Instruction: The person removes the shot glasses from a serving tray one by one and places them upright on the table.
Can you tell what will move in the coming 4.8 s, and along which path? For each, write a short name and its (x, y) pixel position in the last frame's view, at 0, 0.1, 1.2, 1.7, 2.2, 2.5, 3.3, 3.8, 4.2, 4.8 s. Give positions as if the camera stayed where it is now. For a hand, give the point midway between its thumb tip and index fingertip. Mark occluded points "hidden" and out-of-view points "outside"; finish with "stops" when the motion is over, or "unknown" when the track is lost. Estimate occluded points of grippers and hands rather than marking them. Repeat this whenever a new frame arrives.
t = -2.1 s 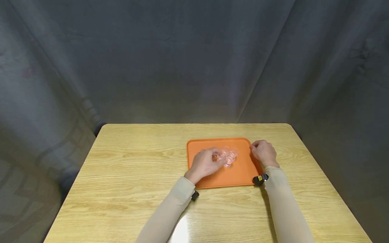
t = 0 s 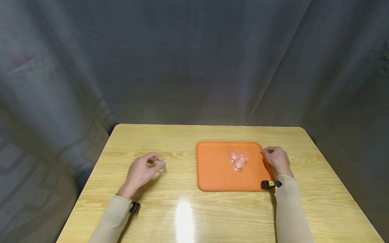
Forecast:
clear shot glass: (159, 163) (156, 164) (138, 165) (136, 165) (135, 164) (136, 164) hidden hidden hidden hidden
left hand: (164, 161) (159, 162) (141, 164) (138, 164) (137, 163) (137, 162) (146, 154) (154, 155) (151, 156) (155, 151)

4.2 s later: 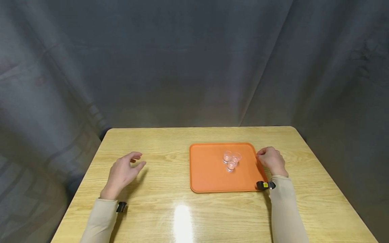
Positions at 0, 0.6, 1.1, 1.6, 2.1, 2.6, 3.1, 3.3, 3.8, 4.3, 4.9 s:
left hand: (143, 160) (147, 154) (162, 152) (177, 152) (196, 156) (212, 160) (223, 164) (227, 165) (232, 166) (235, 166) (240, 164)

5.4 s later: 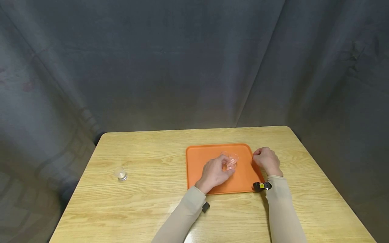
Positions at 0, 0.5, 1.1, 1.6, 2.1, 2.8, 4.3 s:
clear shot glass: (229, 166) (229, 165) (228, 164) (223, 162) (216, 164) (201, 166) (174, 174)
left hand: (236, 167) (238, 165) (236, 164) (232, 164) (224, 164) (207, 165) (179, 173)

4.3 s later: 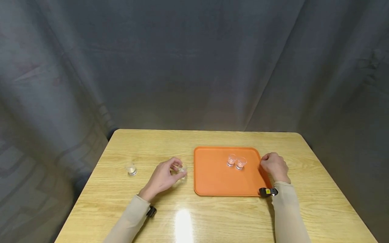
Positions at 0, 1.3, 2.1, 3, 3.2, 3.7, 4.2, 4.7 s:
clear shot glass: (181, 172) (145, 176) (133, 176) (124, 175) stops
left hand: (186, 171) (147, 175) (133, 174) (123, 175) (123, 175) (124, 174) (124, 172) (122, 168)

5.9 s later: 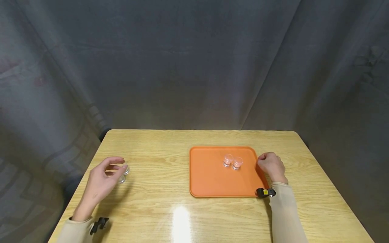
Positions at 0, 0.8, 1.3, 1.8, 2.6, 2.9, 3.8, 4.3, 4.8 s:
left hand: (124, 165) (144, 162) (155, 157) (169, 153) (194, 153) (205, 155) (226, 157) (231, 157) (234, 158)

